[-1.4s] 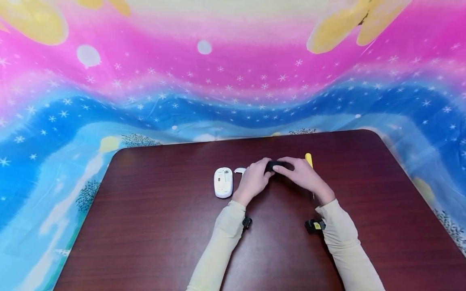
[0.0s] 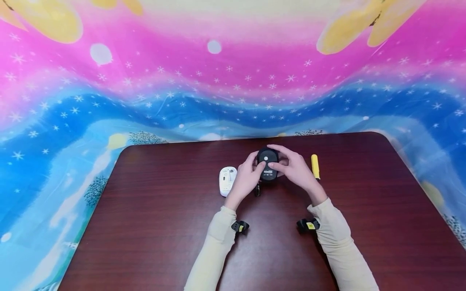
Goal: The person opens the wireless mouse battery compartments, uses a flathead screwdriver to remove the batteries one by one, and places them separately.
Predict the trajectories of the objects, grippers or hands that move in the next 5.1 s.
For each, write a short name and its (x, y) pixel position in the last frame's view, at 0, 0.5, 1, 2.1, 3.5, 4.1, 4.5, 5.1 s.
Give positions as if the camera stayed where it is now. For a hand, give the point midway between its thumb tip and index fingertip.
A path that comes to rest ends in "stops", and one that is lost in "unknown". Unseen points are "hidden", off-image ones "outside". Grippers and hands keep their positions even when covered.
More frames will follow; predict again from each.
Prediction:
black battery cover: (267, 152) (265, 154) (266, 154) (265, 154) (289, 155) (287, 165) stops
left hand: (267, 157) (265, 158) (265, 159) (264, 159) (258, 157) stops
right hand: (270, 155) (268, 156) (269, 156) (269, 155) (295, 152) (295, 164) (296, 166) (308, 157)

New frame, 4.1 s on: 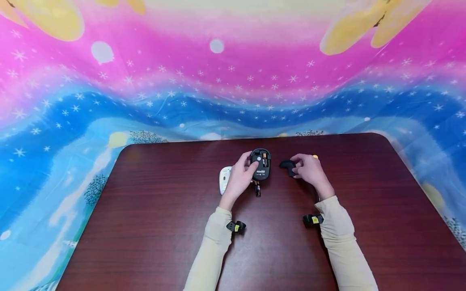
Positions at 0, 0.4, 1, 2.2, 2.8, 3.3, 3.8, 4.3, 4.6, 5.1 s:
yellow-handled screwdriver: (316, 158) (316, 158) (316, 158) (313, 172) (311, 164) (309, 155) (299, 148) (284, 138) (280, 137) (289, 151)
right hand: (295, 164) (296, 167) (309, 158) (319, 164) (319, 162) (320, 144) (313, 138) (305, 136) (302, 138) (299, 142)

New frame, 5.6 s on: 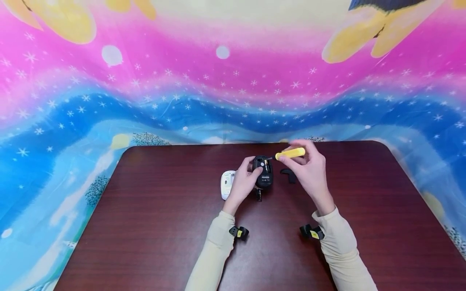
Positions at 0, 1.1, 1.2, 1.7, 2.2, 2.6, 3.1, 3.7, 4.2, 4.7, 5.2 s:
yellow-handled screwdriver: (285, 154) (282, 157) (281, 157) (287, 155) (303, 150) (307, 150) (312, 154) (320, 162) (325, 171) (330, 176) (330, 177)
right hand: (287, 153) (274, 156) (274, 156) (279, 154) (296, 149) (304, 148) (309, 152) (321, 159) (327, 168) (334, 173) (334, 176)

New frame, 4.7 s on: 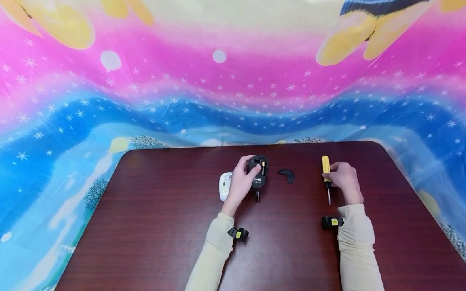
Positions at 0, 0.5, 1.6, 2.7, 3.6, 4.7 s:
right hand: (331, 173) (331, 176) (271, 163) (269, 167) (267, 164) (267, 163)

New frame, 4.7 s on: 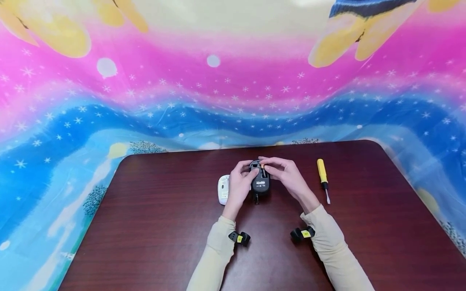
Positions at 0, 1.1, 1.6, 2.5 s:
black wireless mouse: (260, 177) (264, 178) (269, 182) (274, 185)
black and copper battery: (264, 171) (267, 171) (279, 168) (297, 182)
left hand: (259, 165) (262, 167) (267, 171) (275, 174)
right hand: (264, 165) (268, 166) (282, 157) (297, 173)

